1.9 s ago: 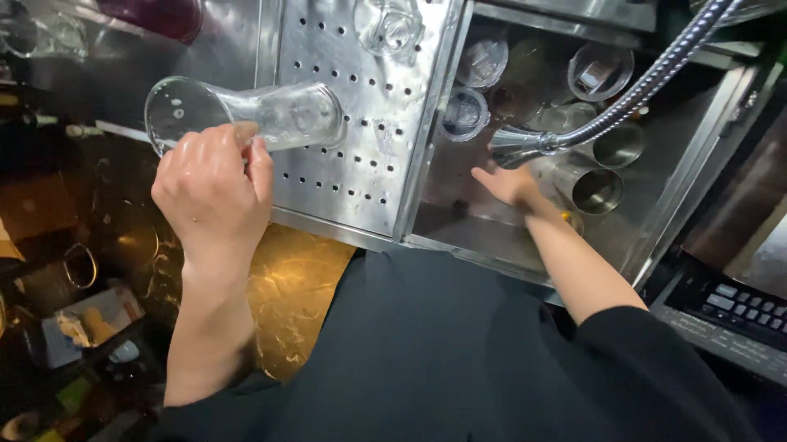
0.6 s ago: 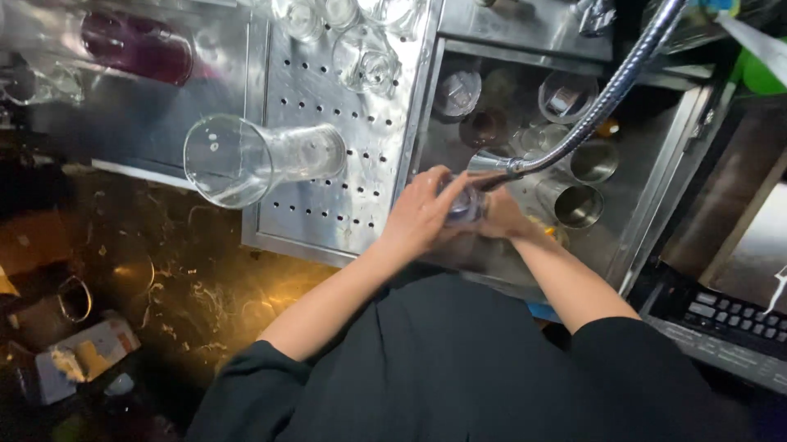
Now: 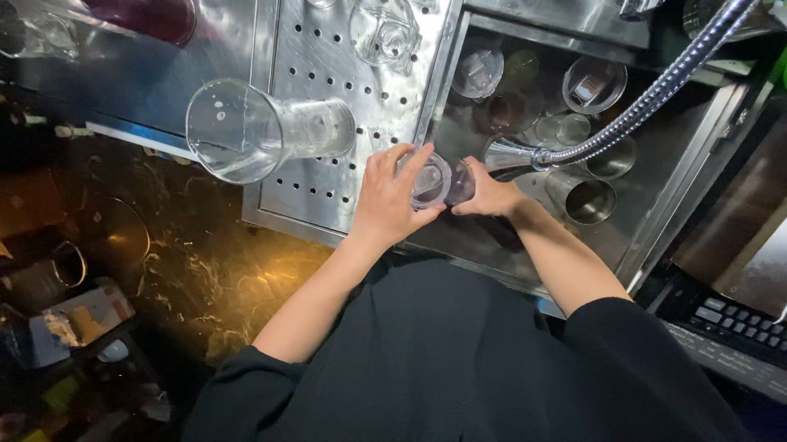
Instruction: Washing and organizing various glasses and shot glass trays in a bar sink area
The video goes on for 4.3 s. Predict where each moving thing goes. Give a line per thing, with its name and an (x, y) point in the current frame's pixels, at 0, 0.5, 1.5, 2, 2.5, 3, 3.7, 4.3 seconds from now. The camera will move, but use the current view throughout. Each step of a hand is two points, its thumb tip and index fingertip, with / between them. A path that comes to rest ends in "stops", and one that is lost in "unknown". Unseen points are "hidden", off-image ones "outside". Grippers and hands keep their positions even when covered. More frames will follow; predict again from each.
glass carafe with purple residue: (470, 194) (471, 201) (532, 227) (519, 246) (408, 273) (353, 246) (328, 191) (322, 197)
round clear plastic lid: (424, 179) (422, 179) (414, 199) (376, 198) (352, 186) (329, 147) (295, 179) (295, 179)
clear glass carafe with amber tint: (500, 114) (500, 114) hidden hidden hidden hidden hidden (509, 144)
left hand: (442, 202)/(428, 146) (439, 202)/(428, 144) (422, 229)/(418, 172) (385, 228)/(375, 174) (366, 213)/(346, 161) (348, 172)/(325, 123) (322, 206)/(320, 202) (369, 216)/(364, 217)
right hand: (453, 218)/(465, 167) (443, 211)/(455, 175) (480, 230)/(506, 195) (501, 274)/(527, 206) (406, 297)/(440, 242) (358, 269)/(381, 195) (451, 199)/(462, 187) (483, 158)/(513, 117)

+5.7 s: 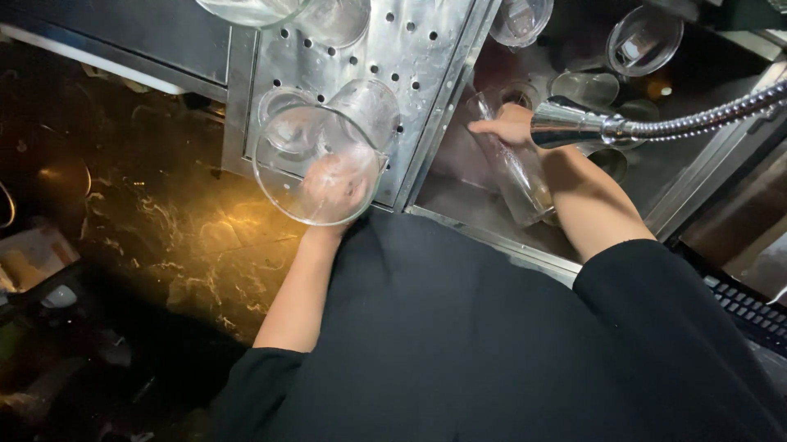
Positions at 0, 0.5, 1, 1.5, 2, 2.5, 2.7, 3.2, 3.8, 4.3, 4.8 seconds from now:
glass carafe with purple residue: (332, 147) (333, 154) (345, 116) (376, 42) stops
round clear plastic lid: (288, 120) (288, 120) (288, 120) (297, 117) (275, 111) (274, 108) (264, 115) hidden hidden hidden hidden
clear glass carafe with amber tint: (512, 166) (538, 200) (503, 226) (396, 252) (325, 180) (324, 166) stops
round clear plastic lid: (520, 17) (520, 17) (520, 17) (520, 17) (520, 17) (520, 17) (514, 12) (450, 173) (395, 176) (392, 168) (389, 172)
tall clear glass carafe: (520, 37) (520, 37) (520, 37) (520, 37) (520, 37) (520, 37) (520, 37) (520, 37) (520, 37) (520, 21) (503, 127)
left hand: (361, 172)/(358, 174) (343, 167)/(329, 166) (372, 134)/(335, 121) (332, 127)/(313, 98) (312, 132)/(287, 99) (315, 144)/(284, 99) (311, 140)/(280, 96) (324, 165)/(294, 118) (326, 174)/(315, 176) (416, 192)/(422, 180) (409, 198)/(408, 183)
right hand: (469, 133)/(496, 137) (510, 204)/(519, 165) (486, 249)/(504, 199) (373, 259)/(395, 182) (332, 213)/(359, 122) (489, 57)/outside (500, 41)/outside (434, 190)/(446, 145) (492, 138)/(521, 112) (475, 45)/(530, 7) (469, 143)/(489, 111)

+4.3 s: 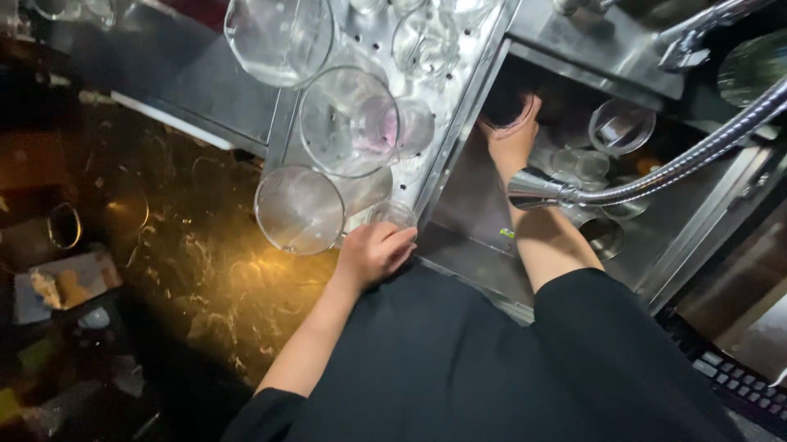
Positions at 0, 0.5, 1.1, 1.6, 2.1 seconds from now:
round clear plastic lid: (391, 221) (391, 224) (390, 227) (391, 228) (357, 219)
tall clear glass carafe: (508, 108) (497, 193) (505, 226) (506, 236) (514, 245)
left hand: (409, 243)/(415, 233) (406, 249)/(405, 235) (404, 250)/(400, 240) (403, 251)/(400, 241) (372, 230)/(367, 240)
right hand: (477, 124)/(523, 96) (472, 206)/(490, 179) (478, 190)/(494, 168) (468, 211)/(487, 195) (474, 209)/(494, 195)

